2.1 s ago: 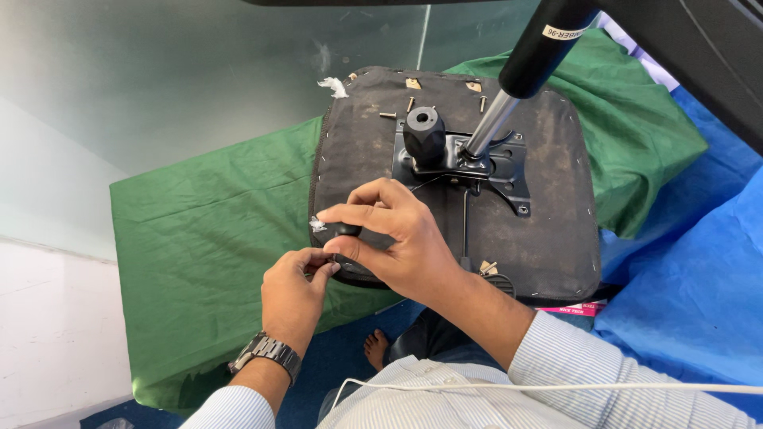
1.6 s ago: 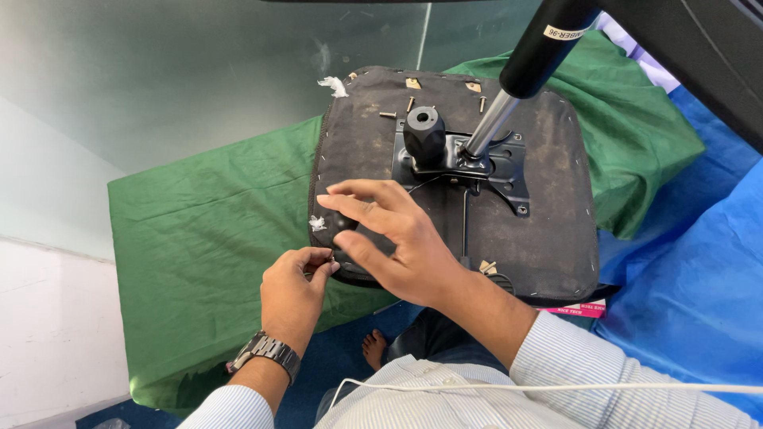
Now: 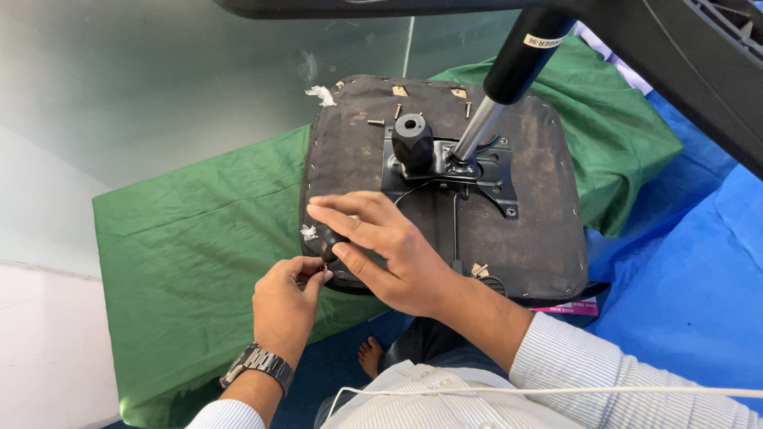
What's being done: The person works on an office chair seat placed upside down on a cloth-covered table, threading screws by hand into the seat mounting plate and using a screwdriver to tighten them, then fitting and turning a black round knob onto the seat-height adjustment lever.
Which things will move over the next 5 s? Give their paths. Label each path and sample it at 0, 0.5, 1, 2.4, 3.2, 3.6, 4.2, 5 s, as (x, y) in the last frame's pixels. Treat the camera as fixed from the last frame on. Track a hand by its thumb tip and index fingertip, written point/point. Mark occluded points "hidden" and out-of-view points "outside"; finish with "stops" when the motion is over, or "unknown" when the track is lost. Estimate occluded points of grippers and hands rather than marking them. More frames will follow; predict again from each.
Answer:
black-handled screwdriver: (329, 242) (330, 251) (332, 248) (336, 239) (331, 252) (341, 245) (344, 255) (338, 257)
right hand: (333, 252)/(315, 213) (328, 261)/(310, 226) (333, 264)/(318, 227) (347, 243)/(325, 214) (334, 263)/(316, 238) (346, 253)/(331, 225) (328, 271)/(319, 239) (325, 276)/(322, 240)

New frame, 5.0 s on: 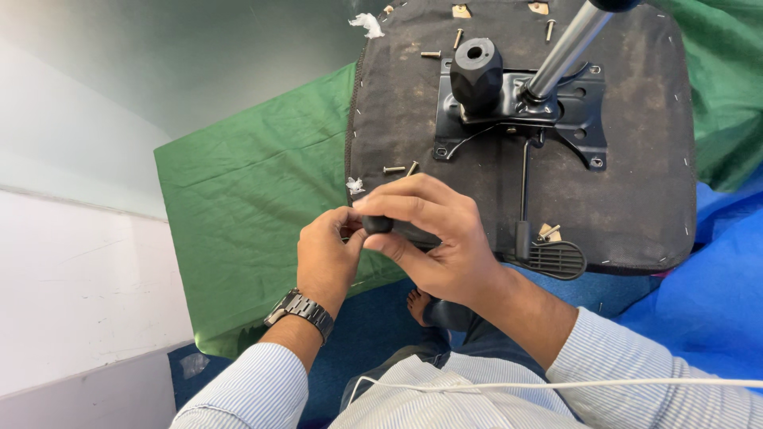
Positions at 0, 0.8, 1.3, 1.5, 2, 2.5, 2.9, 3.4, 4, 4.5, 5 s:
black-handled screwdriver: (376, 223) (377, 216) (426, 184) (461, 192) (475, 196) (474, 207) (477, 212) (468, 207) (468, 208) (491, 131) (489, 127)
silver screw: (412, 168) (412, 168) (412, 168) (412, 168) (413, 183) (440, 172) (443, 163) (441, 157) (451, 153) (453, 155) (463, 158)
left hand: (367, 226)/(361, 216) (371, 227)/(361, 219) (372, 229)/(361, 220) (380, 216)/(366, 213) (410, 183)/(399, 165) (423, 165)/(421, 162) (423, 165)/(422, 166) (423, 145)/(428, 132) (433, 153)/(435, 142) (432, 159)/(433, 150) (431, 160)/(432, 151)
right hand: (361, 244)/(357, 203) (373, 229)/(361, 195) (429, 160)/(424, 130) (465, 137)/(461, 111) (482, 131)/(476, 115) (478, 132)/(463, 135) (479, 138)/(465, 140) (472, 140)/(463, 135) (472, 144)/(466, 135) (513, 111)/(528, 76) (511, 111)/(532, 89)

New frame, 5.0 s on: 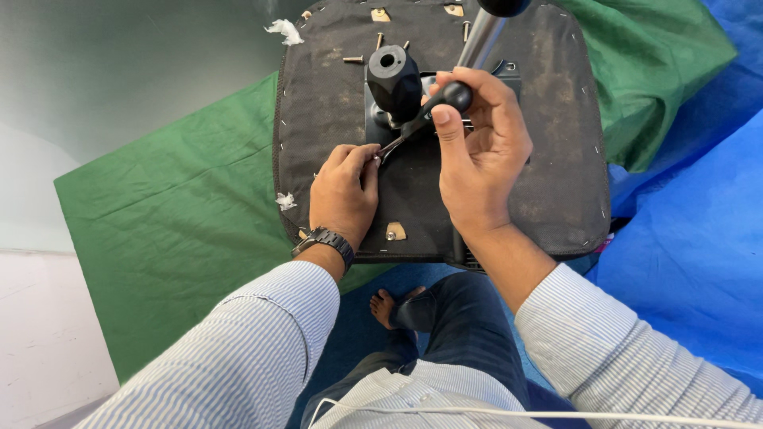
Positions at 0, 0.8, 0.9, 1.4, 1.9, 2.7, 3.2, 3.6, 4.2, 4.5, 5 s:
black-handled screwdriver: (418, 123) (410, 121) (409, 123) (409, 123) (403, 129) stops
right hand: (437, 105)/(454, 82) (429, 126)/(434, 73) (424, 124)/(428, 76) (417, 120)/(424, 76) (400, 135)/(410, 91) (408, 137)/(408, 93) (411, 137)/(406, 96) (409, 128)/(411, 90) (408, 137)/(406, 95) (393, 140)/(406, 98) (412, 140)/(410, 105)

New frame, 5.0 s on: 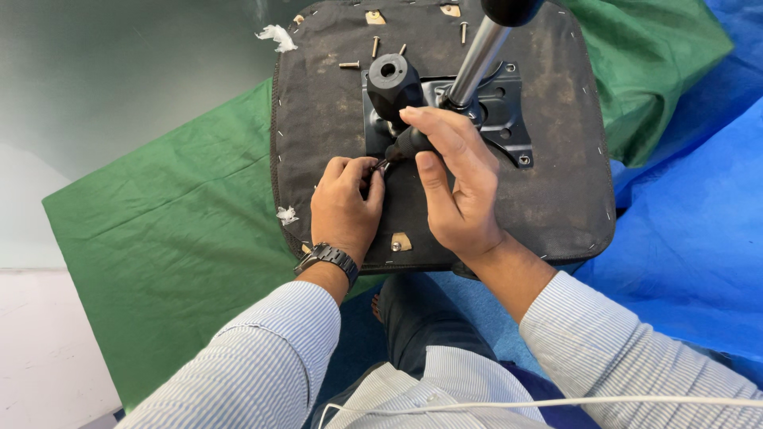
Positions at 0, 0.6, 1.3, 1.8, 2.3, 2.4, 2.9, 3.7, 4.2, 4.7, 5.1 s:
right hand: (418, 155)/(414, 120) (408, 158)/(411, 116) (398, 157)/(403, 120) (417, 159)/(408, 130) (402, 154)/(414, 107) (391, 159)/(407, 114) (409, 167)/(409, 123) (424, 145)/(423, 101) (429, 149)/(428, 110) (415, 148)/(423, 111) (409, 154)/(416, 113)

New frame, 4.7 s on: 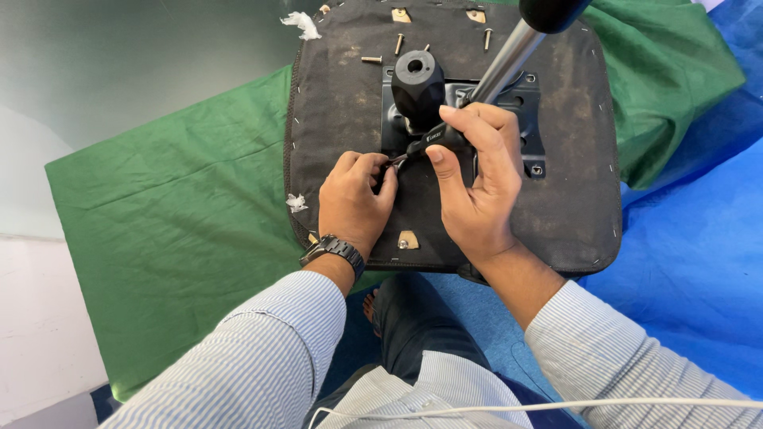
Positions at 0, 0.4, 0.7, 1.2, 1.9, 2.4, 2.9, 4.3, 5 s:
right hand: (430, 144)/(443, 108) (425, 149)/(437, 109) (430, 148)/(433, 113) (431, 142)/(444, 105) (437, 146)/(441, 113) (430, 154)/(439, 115) (453, 150)/(449, 110) (434, 147)/(444, 109) (432, 140)/(443, 109)

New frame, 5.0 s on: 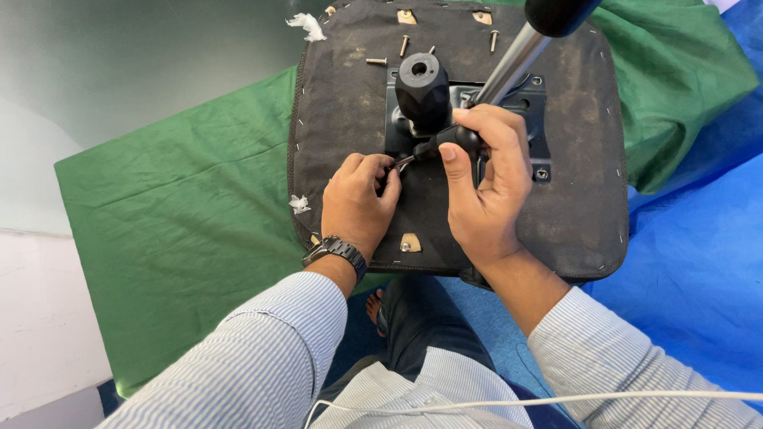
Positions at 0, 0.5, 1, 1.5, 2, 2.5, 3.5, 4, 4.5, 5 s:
black-handled screwdriver: (432, 147) (429, 149) (426, 146) (426, 146) (439, 138) (476, 163) (436, 210) (451, 209) (513, 220) (516, 233)
silver screw: (392, 167) (391, 166) (391, 167) (389, 168) (394, 171) (404, 194) stops
silver screw: hidden hidden hidden hidden hidden hidden (346, 181) (385, 213) (436, 254) hidden
left hand: (395, 172)/(390, 163) (394, 172)/(389, 162) (393, 172)/(388, 162) (392, 171)/(388, 163) (393, 174)/(392, 155) (390, 181)/(387, 147) (341, 180)/(342, 180) (392, 214)/(384, 213) (451, 261)/(444, 233) (492, 258)/(479, 235)
right hand: (443, 141)/(455, 109) (445, 143)/(453, 108) (455, 155)/(454, 112) (444, 152)/(448, 110) (457, 130)/(469, 92) (514, 119)/(521, 84) (439, 148)/(431, 133) (459, 149)/(447, 136) (543, 165)/(523, 157) (524, 177)/(504, 170)

